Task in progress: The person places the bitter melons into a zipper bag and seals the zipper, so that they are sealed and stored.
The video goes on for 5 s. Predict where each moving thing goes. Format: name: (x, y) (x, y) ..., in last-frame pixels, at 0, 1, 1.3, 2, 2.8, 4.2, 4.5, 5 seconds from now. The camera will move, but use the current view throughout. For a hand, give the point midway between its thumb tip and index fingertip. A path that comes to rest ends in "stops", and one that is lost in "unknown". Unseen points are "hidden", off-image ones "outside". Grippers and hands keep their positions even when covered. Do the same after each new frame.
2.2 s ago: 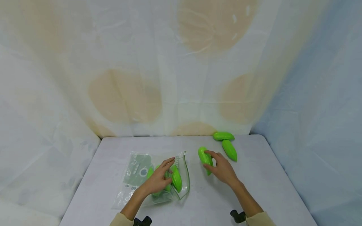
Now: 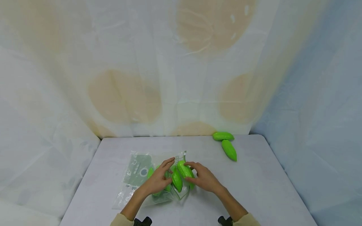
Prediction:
green bitter melon: (186, 174) (183, 176) (183, 176) (182, 176) (180, 178) (176, 179) stops
green bitter melon: (176, 180) (175, 181) (175, 181) (174, 181) (171, 179) (162, 175) stops
green bitter melon: (153, 178) (151, 179) (151, 179) (149, 180) (145, 180) (141, 181) stops
green bitter melon: (166, 183) (163, 181) (162, 180) (158, 174) (154, 174) (149, 174) stops
right hand: (185, 171) (182, 173) (182, 173) (183, 172) (182, 175) stops

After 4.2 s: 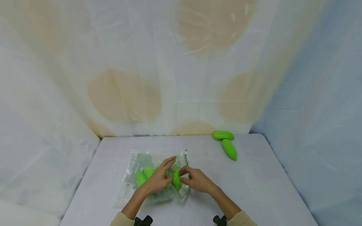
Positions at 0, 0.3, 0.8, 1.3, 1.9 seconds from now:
right hand: (180, 176) (180, 175) (181, 175) (184, 172) (199, 161)

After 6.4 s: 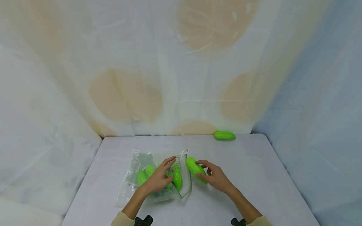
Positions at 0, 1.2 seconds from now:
green bitter melon: (196, 170) (184, 174)
right hand: (197, 169) (184, 171)

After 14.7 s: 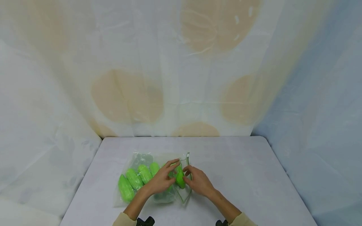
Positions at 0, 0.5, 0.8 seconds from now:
right hand: (184, 174) (189, 171) (191, 166)

